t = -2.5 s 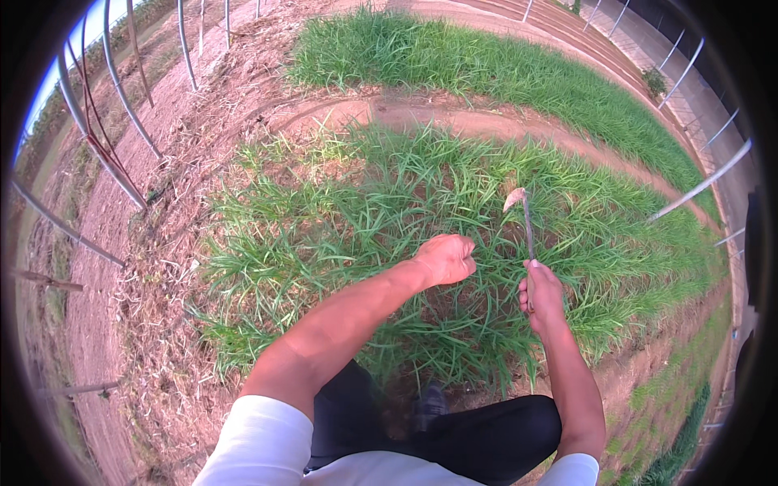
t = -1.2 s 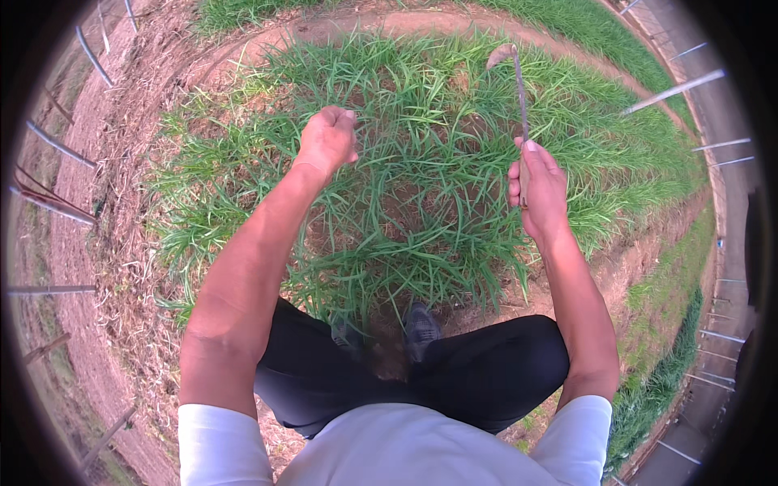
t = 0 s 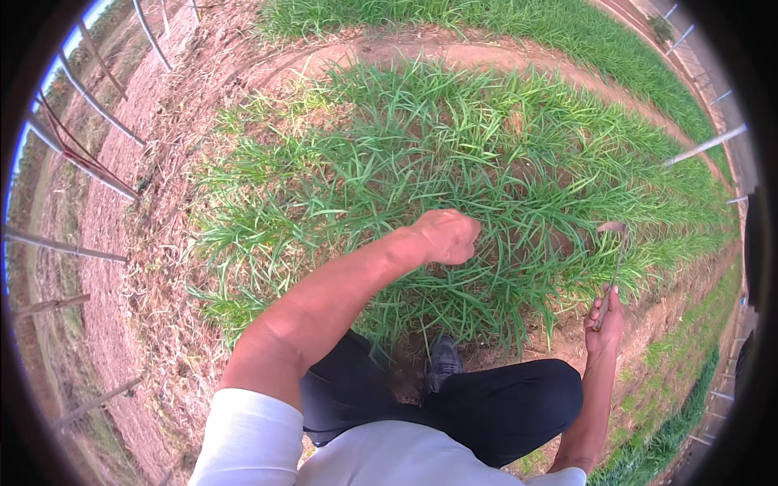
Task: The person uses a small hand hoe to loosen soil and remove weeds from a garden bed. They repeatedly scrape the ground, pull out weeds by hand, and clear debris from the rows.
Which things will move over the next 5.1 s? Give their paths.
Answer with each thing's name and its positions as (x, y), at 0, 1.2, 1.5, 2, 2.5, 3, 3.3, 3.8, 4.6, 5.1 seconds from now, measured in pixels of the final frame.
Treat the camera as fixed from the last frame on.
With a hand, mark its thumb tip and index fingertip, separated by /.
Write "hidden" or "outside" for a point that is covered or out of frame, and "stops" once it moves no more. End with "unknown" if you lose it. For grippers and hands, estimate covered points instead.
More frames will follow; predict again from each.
small metal hand hoe: (616, 270) (550, 206) (550, 177) (513, 157) (520, 115) (533, 235) (501, 256) (527, 276) (517, 252) (482, 230)
left hand: (466, 242)/(463, 241) (472, 256)/(480, 247) (469, 246)/(471, 240) (345, 326)/(349, 330) (317, 390)/(321, 391) (278, 350)/(284, 352) (224, 355)/(226, 354) (247, 335)/(246, 319) (232, 282)/(231, 280) (229, 273)/(228, 269)
right hand: (617, 288)/(607, 285) (563, 246)/(556, 238) (565, 232)/(554, 220) (526, 188)/(516, 182) (531, 136)/(520, 131) (534, 275)/(534, 269) (504, 303)/(502, 295) (539, 334)/(537, 325) (526, 292)/(529, 278) (498, 280)/(502, 264)

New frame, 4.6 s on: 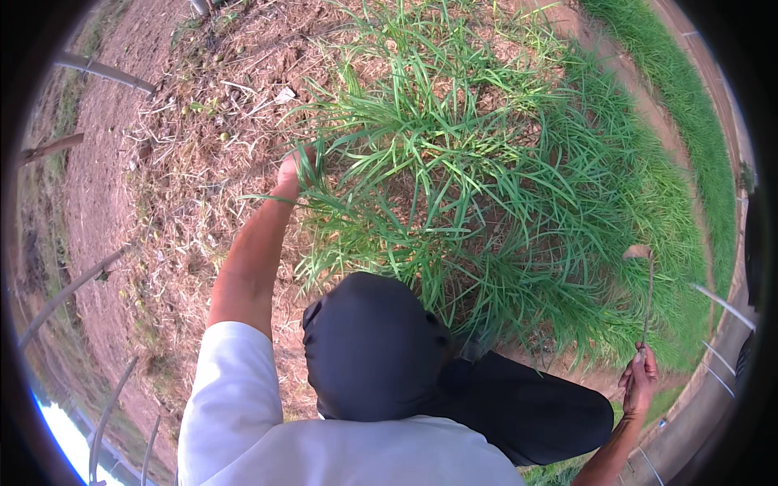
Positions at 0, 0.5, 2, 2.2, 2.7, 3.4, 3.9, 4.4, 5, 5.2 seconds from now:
small metal hand hoe: (646, 318) (641, 292) (638, 325) (641, 331) (641, 307) (639, 286) (640, 283) (640, 284) (638, 273) (640, 285)
left hand: (309, 167)/(306, 163) (313, 154)/(311, 148) (316, 121)/(312, 117) (338, 116)/(331, 113) (244, 166)/(243, 163) (303, 197)/(300, 184) (294, 196)/(294, 190) (292, 219)/(284, 216) (298, 232)/(299, 219) (294, 226)/(292, 222)
right hand: (640, 349)/(639, 337) (636, 334)/(636, 320) (631, 358)/(628, 348) (632, 363)/(630, 354) (634, 338)/(631, 328) (636, 323)/(633, 313) (637, 320)/(632, 311) (636, 318)/(632, 308) (638, 310)/(633, 300) (637, 318)/(633, 308)

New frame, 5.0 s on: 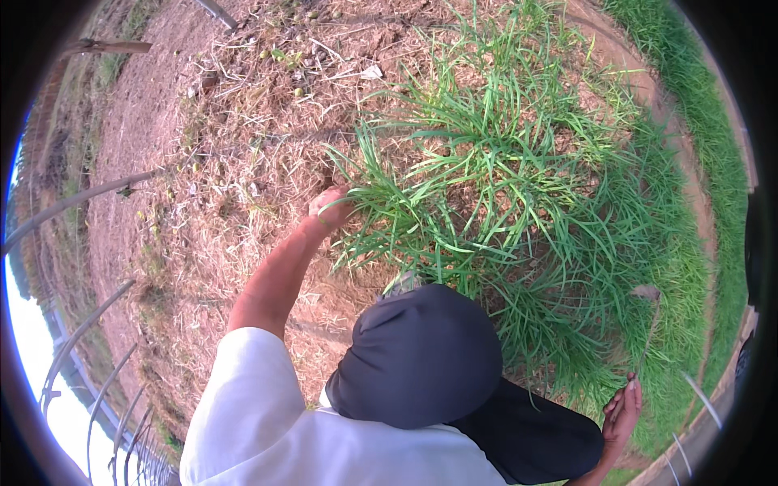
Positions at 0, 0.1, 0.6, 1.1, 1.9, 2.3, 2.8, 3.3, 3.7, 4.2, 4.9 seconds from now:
small metal hand hoe: (644, 350) (643, 361) (644, 354) (644, 354) (643, 351) (643, 347) (643, 356) (643, 358) (641, 357) (641, 356) (633, 388)
left hand: (351, 205)/(357, 193) (348, 198)/(348, 194) (317, 212)/(313, 212) (318, 227)/(313, 208) (320, 227)/(321, 224) (282, 205)/(286, 191) (308, 168)/(306, 157) (407, 167)/(406, 171) (397, 257)/(399, 230) (341, 122)/(346, 133) (445, 172)/(449, 160)
right hand: (634, 383)/(632, 373) (630, 391)/(629, 381) (631, 388)/(631, 377) (631, 387)/(631, 377) (631, 384)/(631, 374) (632, 381)/(631, 372) (631, 388)/(629, 378) (631, 389)/(629, 379) (628, 388)/(627, 377) (630, 385)/(628, 375) (615, 417)/(614, 407)

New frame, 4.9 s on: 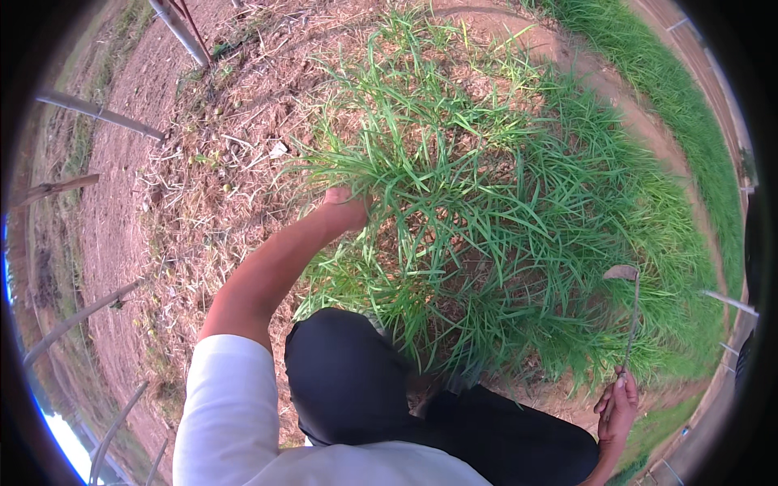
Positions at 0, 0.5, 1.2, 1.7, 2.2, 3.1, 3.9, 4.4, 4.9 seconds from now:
small metal hand hoe: (631, 341) (634, 379) (616, 371) (616, 374) (616, 368) (616, 360) (618, 370) stops
left hand: (362, 217)/(365, 203) (337, 191)/(333, 182) (379, 187)/(386, 168) (367, 169)/(362, 163) (356, 179)/(354, 174) (271, 234)/(266, 231) (383, 161)/(383, 155) (432, 225)/(437, 196) (431, 212)/(423, 188)
right hand: (622, 378)/(619, 367) (623, 407)/(622, 399) (608, 398)/(606, 392) (608, 399)/(605, 393) (610, 395)/(607, 390) (610, 389)/(607, 382) (609, 396)/(607, 389) stops

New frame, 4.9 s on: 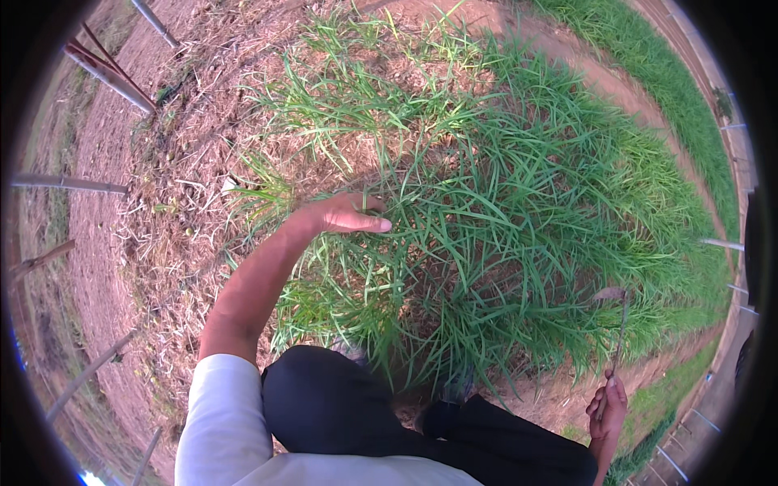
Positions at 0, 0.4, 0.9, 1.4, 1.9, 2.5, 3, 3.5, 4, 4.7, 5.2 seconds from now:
small metal hand hoe: (617, 349) (618, 349) (617, 355) (616, 356) (615, 369) (619, 357) (618, 358) (617, 362) (620, 348) (621, 309) (624, 321)
left hand: (382, 222)/(375, 197) (339, 159)/(340, 162) (337, 177)/(334, 173) (325, 160)/(326, 156) (327, 146)/(322, 146) (333, 150)/(326, 146) (331, 143)/(326, 149) (335, 152)/(334, 155) (317, 177)/(318, 177) (266, 251)/(268, 246) (317, 195)/(317, 181)
right hand: (613, 380)/(609, 373) (613, 379)/(610, 371) (613, 382)/(610, 374) (611, 384)/(609, 378) (610, 395)/(608, 389) (614, 385)/(611, 379) (612, 389)/(609, 383) (611, 392)/(608, 385) (613, 379)/(611, 372) (620, 342)/(615, 335) (623, 351)/(618, 344)

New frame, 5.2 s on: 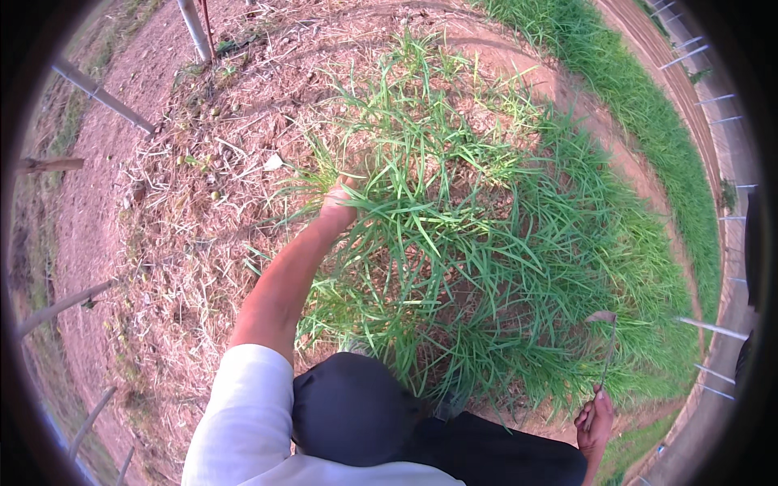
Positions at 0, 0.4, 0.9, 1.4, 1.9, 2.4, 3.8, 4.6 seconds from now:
small metal hand hoe: (605, 367) (605, 375) (603, 375) (574, 251) (423, 212) (403, 210) (444, 199) (633, 311)
left hand: (353, 199)/(355, 186) (355, 189)/(352, 183) (361, 193)/(358, 194) (366, 201)/(363, 197) (354, 170)/(352, 180) (363, 191)/(356, 189) (337, 221)/(333, 224) (307, 228)/(311, 226)
right hand: (602, 391)/(598, 386) (601, 399)/(597, 393) (599, 401)/(594, 395) (577, 293)/(572, 283) (424, 231)/(422, 223) (403, 236)/(405, 223) (446, 230)/(449, 213) (629, 344)/(631, 330)

